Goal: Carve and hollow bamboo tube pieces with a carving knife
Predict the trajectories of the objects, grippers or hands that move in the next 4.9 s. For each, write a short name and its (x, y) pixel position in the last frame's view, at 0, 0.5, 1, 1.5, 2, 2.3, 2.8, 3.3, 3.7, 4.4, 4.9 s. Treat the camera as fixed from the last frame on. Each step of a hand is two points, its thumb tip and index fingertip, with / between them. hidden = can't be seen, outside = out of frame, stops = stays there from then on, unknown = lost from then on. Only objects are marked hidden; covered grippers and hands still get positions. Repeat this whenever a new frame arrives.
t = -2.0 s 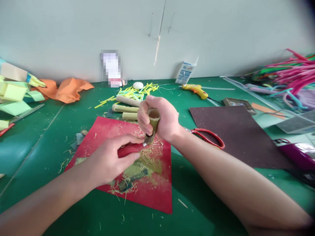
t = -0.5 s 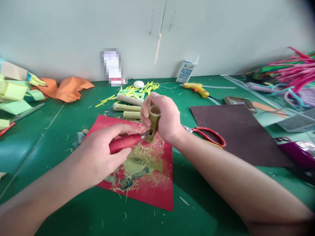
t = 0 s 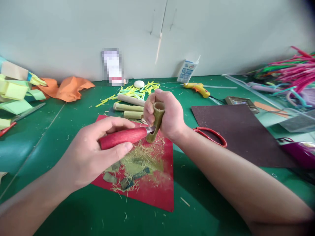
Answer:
red-handled carving knife: (127, 136) (125, 140) (128, 142) (129, 144) (122, 137) (125, 144) (131, 149) (121, 140) (121, 127) (131, 144) (134, 151)
left hand: (132, 141)/(133, 126) (134, 141)/(143, 128) (137, 143)/(147, 133) (138, 145)/(149, 136) (129, 134)/(138, 128) (136, 143)/(145, 134) (140, 151)/(151, 138) (131, 140)/(139, 130) (126, 128)/(129, 124) (130, 148)/(143, 138) (129, 152)/(145, 142)
right hand: (164, 81)/(152, 112) (160, 84)/(151, 116) (153, 89)/(147, 119) (153, 89)/(148, 119) (151, 91)/(149, 119) (150, 94)/(149, 119) (150, 92)/(148, 118) (147, 95)/(147, 119) (149, 95)/(148, 120) (155, 84)/(148, 121) (149, 90)/(150, 121)

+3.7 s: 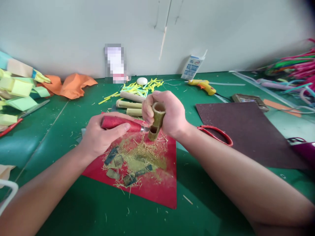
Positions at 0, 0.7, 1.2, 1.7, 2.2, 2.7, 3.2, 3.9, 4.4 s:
red-handled carving knife: (125, 124) (134, 141) (137, 148) (141, 152) (133, 148) (141, 150) (130, 142) (139, 146) (129, 143)
left hand: (129, 125)/(132, 121) (134, 145)/(147, 135) (132, 150)/(148, 140) (142, 154)/(153, 138) (130, 149)/(146, 138) (141, 151)/(152, 136) (128, 143)/(143, 134) (144, 150)/(152, 133) (126, 145)/(143, 131)
right hand: (153, 91)/(152, 116) (161, 79)/(152, 118) (154, 85)/(154, 118) (157, 87)/(156, 112) (160, 84)/(154, 117) (158, 86)/(153, 114) (156, 85)/(154, 117) (161, 81)/(155, 115) (160, 83)/(154, 114)

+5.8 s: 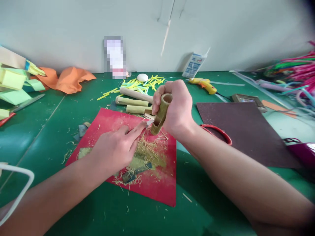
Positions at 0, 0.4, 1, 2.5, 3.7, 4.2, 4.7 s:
notched green bamboo tube: (161, 113) (165, 111) (168, 110) (169, 108) (160, 113) (164, 120) (156, 116)
left hand: (135, 138)/(146, 122) (134, 134)/(145, 124) (138, 136)/(149, 129) (137, 141)/(150, 125) (142, 141)/(145, 135) (138, 143)/(149, 133) (130, 145)/(142, 130)
right hand: (164, 85)/(161, 102) (165, 75)/(159, 104) (164, 67)/(167, 107) (177, 62)/(164, 105) (152, 99)/(145, 99) (158, 98)/(153, 108) (156, 96)/(160, 110)

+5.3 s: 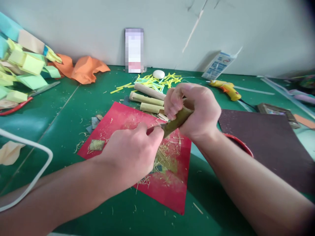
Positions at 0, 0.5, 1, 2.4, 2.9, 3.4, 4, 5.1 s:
red-handled carving knife: (152, 130) (150, 130) (153, 134) (148, 127) (148, 130) (149, 131) (151, 129) (147, 136)
notched green bamboo tube: (177, 119) (176, 120) (179, 121) (182, 119) (184, 116) (184, 121) (184, 119) (191, 118)
left hand: (149, 140)/(156, 129) (151, 138)/(156, 128) (154, 136)/(160, 126) (152, 130)/(160, 122) (151, 132)/(159, 123) (152, 134)/(159, 126) (154, 133)/(162, 122) (152, 138)/(163, 129)
right hand: (181, 84)/(181, 110) (178, 90)/(183, 112) (183, 85)/(191, 111) (192, 85)/(195, 112) (190, 82)/(189, 109) (186, 83)/(196, 113) (188, 82)/(199, 111) (206, 64)/(195, 109)

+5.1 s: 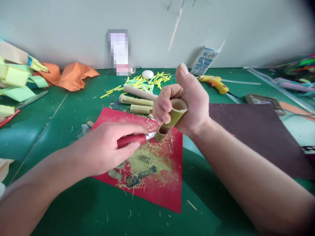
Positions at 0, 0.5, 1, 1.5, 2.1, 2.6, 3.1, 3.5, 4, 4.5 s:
red-handled carving knife: (135, 139) (141, 144) (154, 162) (144, 161) (136, 148) (139, 152) (140, 154) (146, 155) (142, 154) (146, 153)
notched green bamboo tube: (171, 119) (175, 122) (158, 133) (175, 124) (177, 127) (175, 126) (173, 124) stops
left hand: (139, 141)/(151, 130) (144, 148)/(157, 135) (155, 168)/(167, 160) (138, 164)/(160, 148) (134, 151)/(153, 139) (140, 155)/(153, 139) (137, 155)/(156, 141) (143, 157)/(158, 140) (137, 155)/(155, 139) (140, 154)/(160, 138)
right hand: (177, 65)/(172, 110) (176, 89)/(177, 124) (153, 96)/(161, 130) (179, 75)/(169, 120) (170, 92)/(172, 127) (167, 90)/(169, 125) (166, 91)/(169, 125) (169, 87)/(167, 123) (168, 89)/(165, 124) (168, 88)/(164, 124)

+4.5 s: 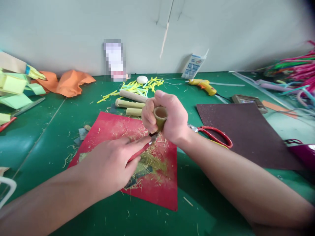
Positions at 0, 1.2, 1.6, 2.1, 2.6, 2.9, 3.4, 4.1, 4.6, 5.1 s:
red-handled carving knife: (140, 151) (135, 150) (140, 151) (136, 150) (130, 150) (140, 148) (137, 149) (141, 147) (141, 148) (138, 148)
right hand: (156, 90)/(154, 122) (157, 91)/(153, 121) (156, 90)/(154, 121) (156, 90)/(155, 122) (155, 90)/(155, 122) (156, 87)/(155, 121) (155, 89)/(155, 122) (156, 88)/(153, 121) (156, 88)/(153, 121) (160, 82)/(154, 120)

